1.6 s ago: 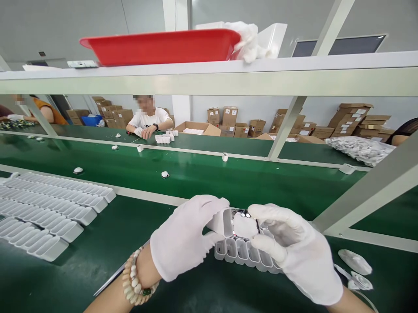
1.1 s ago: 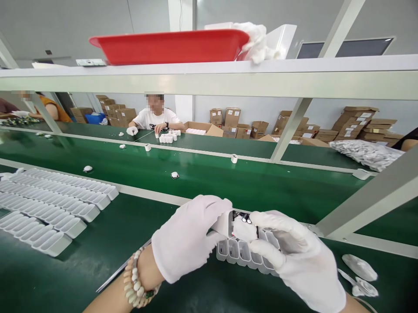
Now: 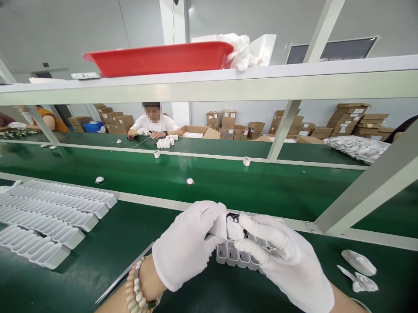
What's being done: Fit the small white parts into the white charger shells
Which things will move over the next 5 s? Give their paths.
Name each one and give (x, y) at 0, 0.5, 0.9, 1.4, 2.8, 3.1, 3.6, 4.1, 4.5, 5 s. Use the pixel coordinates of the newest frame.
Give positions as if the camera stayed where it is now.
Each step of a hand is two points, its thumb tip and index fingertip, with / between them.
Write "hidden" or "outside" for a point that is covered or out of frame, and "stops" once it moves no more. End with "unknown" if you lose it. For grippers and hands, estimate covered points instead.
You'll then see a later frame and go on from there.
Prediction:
white charger shell: (219, 227) (220, 226) (225, 233) (244, 258) (231, 236) (222, 228) (174, 245) stops
small white-topped circuit module: (234, 228) (236, 228) (242, 237) (261, 269) (246, 239) (234, 230) (184, 244) stops
white charger shell: (221, 253) (221, 253) (221, 253) (221, 253) (221, 253) (221, 253) (221, 253) (221, 253) (219, 255) (209, 261)
small white-topped circuit module: (190, 182) (190, 182) (190, 182) (190, 182) (190, 182) (223, 189) (247, 193) (253, 200) (256, 201) (253, 200)
left hand: (210, 231)/(227, 223) (212, 234)/(227, 219) (222, 239)/(235, 231) (251, 262)/(254, 246) (237, 252)/(242, 227) (222, 242)/(227, 219) (173, 250)/(174, 243) (212, 273)/(220, 261) (216, 268)/(219, 271) (213, 268)/(213, 261)
right hand: (238, 238)/(234, 233) (242, 237)/(234, 230) (243, 257)/(239, 206) outside/(223, 210) (255, 231)/(220, 200) (234, 190)/(234, 179) (245, 197)/(245, 194) (255, 201)/(254, 199) (253, 204)/(252, 201) (253, 209)/(245, 195)

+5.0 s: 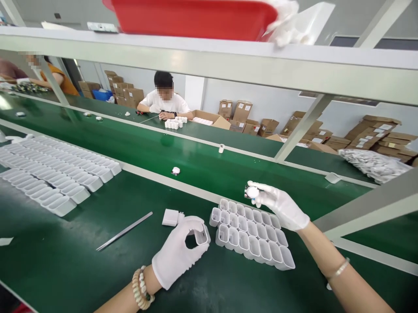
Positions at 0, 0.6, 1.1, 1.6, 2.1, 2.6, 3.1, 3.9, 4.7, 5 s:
white charger shell: (202, 236) (199, 236) (195, 236) (194, 236) (194, 239) (197, 239) (201, 241) hidden hidden (276, 197)
small white-topped circuit module: (252, 192) (221, 240) (218, 245) (216, 246) (212, 246) (212, 247) (214, 252) hidden hidden hidden
white charger shell: (216, 216) (216, 216) (216, 216) (216, 216) (216, 216) (216, 216) (216, 216) (216, 215) (206, 230) (211, 238)
small white-topped circuit module: (176, 170) (176, 170) (176, 170) (176, 170) (176, 170) (176, 170) (176, 170) (176, 170) (213, 209) (228, 224)
left hand: (203, 242)/(204, 237) (205, 250)/(211, 232) (208, 255)/(211, 232) (206, 254)/(210, 232) (209, 263)/(210, 236) (208, 262)/(210, 237) (211, 262)/(210, 236) (208, 243)/(219, 222) (209, 237)/(211, 226) (212, 248)/(215, 228)
right hand: (251, 200)/(246, 187) (229, 257)/(228, 235) (228, 262)/(226, 240) (228, 262)/(226, 242) (223, 260)/(216, 240) (220, 261)/(214, 242) (215, 269)/(208, 241) unknown

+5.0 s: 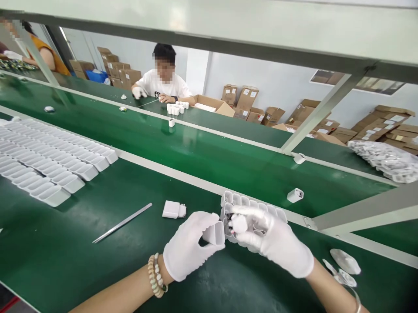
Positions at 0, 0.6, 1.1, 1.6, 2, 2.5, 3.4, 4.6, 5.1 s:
white charger shell: (170, 210) (170, 210) (170, 210) (170, 210) (173, 210) (193, 215) (202, 230) (200, 236) (200, 237)
small white-topped circuit module: (182, 210) (182, 210) (182, 210) (182, 210) (182, 211) (206, 218) (239, 231) (218, 244) (217, 241)
white charger shell: (215, 233) (214, 235) (216, 240) (212, 240) (232, 184) (275, 204) stops
small white-topped circuit module: (238, 223) (231, 237) (227, 242) (223, 244) hidden hidden hidden hidden hidden
left hand: (215, 242)/(219, 222) (216, 245)/(220, 225) (217, 249)/(225, 231) (222, 253)/(224, 231) (182, 226)/(185, 206) (197, 227)/(202, 207) (204, 238)/(206, 217) (209, 245)/(213, 227) (210, 246)/(213, 228)
right hand: (236, 233)/(232, 210) (231, 250)/(224, 229) (226, 256)/(220, 239) (216, 256)/(216, 238) (235, 183)/(232, 177) (226, 222)/(219, 195) (238, 246)/(234, 218) (223, 255)/(218, 231) (224, 249)/(219, 225)

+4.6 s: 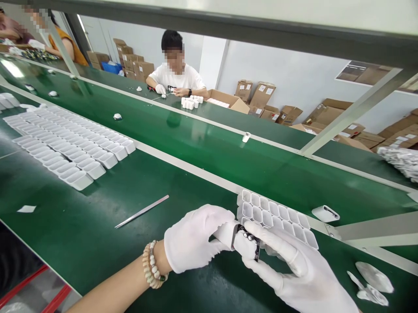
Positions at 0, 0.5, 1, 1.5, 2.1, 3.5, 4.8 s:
white charger shell: (227, 234) (226, 234) (228, 236) (230, 242) (240, 261) (249, 268) (238, 260)
small white-topped circuit module: (246, 244) (243, 241) (244, 242) (246, 249) (259, 270) (251, 274) (249, 264)
left hand: (229, 243)/(236, 226) (230, 244)/(235, 226) (229, 246)/(233, 228) (237, 258)/(236, 234) (252, 285)/(247, 254) (255, 299)/(251, 257) (235, 238)/(248, 249)
right hand: (247, 255)/(242, 230) (247, 249)/(242, 224) (247, 247)/(240, 223) (242, 278)/(232, 242) (246, 290)/(213, 239) outside/(217, 224) (238, 209)/(226, 236)

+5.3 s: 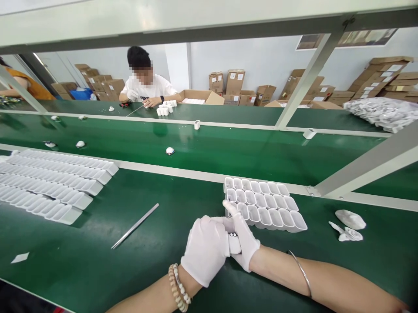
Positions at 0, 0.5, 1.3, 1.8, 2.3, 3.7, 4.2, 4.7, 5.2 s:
white charger shell: (226, 243) (222, 243) (193, 234) (195, 244) (201, 252) (227, 216) (266, 163) (270, 163) (282, 161)
small white-topped circuit module: (234, 243) (231, 244) (216, 236) (213, 243) (213, 243) hidden hidden hidden hidden
white charger shell: (231, 211) (231, 211) (231, 211) (231, 211) (231, 211) (231, 211) (219, 212) (206, 214) (212, 218)
small white-topped circuit module: (170, 150) (170, 150) (170, 150) (170, 150) (170, 150) (170, 150) (170, 150) (244, 163) (233, 180)
left hand: (215, 236)/(218, 237) (226, 235)/(228, 240) (203, 228)/(203, 240) (213, 236)/(213, 242) (223, 245)/(218, 251) (227, 234)/(228, 212) unknown
right hand: (223, 201)/(211, 226) (221, 196)/(202, 217) (216, 247)/(208, 223) (211, 254)/(201, 217) (204, 249)/(196, 214) (231, 194)/(236, 204) (264, 155)/(267, 152) (251, 160)/(251, 158) (244, 189)/(240, 175)

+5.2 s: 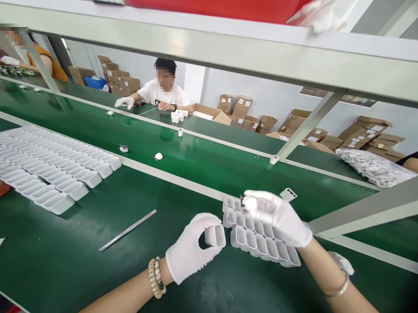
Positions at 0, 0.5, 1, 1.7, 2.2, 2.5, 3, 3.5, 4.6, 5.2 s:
white charger shell: (216, 237) (225, 234) (224, 238) (224, 242) (223, 244) (232, 255) (250, 270) (255, 267) (238, 252) (213, 267)
small white-topped circuit module: (250, 204) (237, 239) (234, 244) (233, 244) (233, 247) (239, 259) (242, 280) (236, 278) (232, 257) (226, 268)
left hand: (215, 246)/(222, 226) (216, 248)/(223, 225) (216, 250)/(225, 230) (216, 249)/(224, 230) (218, 256)/(221, 236) (227, 273)/(227, 246) (233, 284)/(238, 257) (234, 281)/(239, 263) (221, 261)/(227, 242) (214, 276)/(210, 274)
right hand: (247, 213)/(243, 197) (235, 251)/(227, 231) (235, 255)/(222, 237) (232, 257)/(221, 239) (231, 260)/(221, 237) (239, 293)/(222, 223) outside/(204, 236) outside/(209, 257) (228, 269)/(229, 274) (232, 274)/(226, 265)

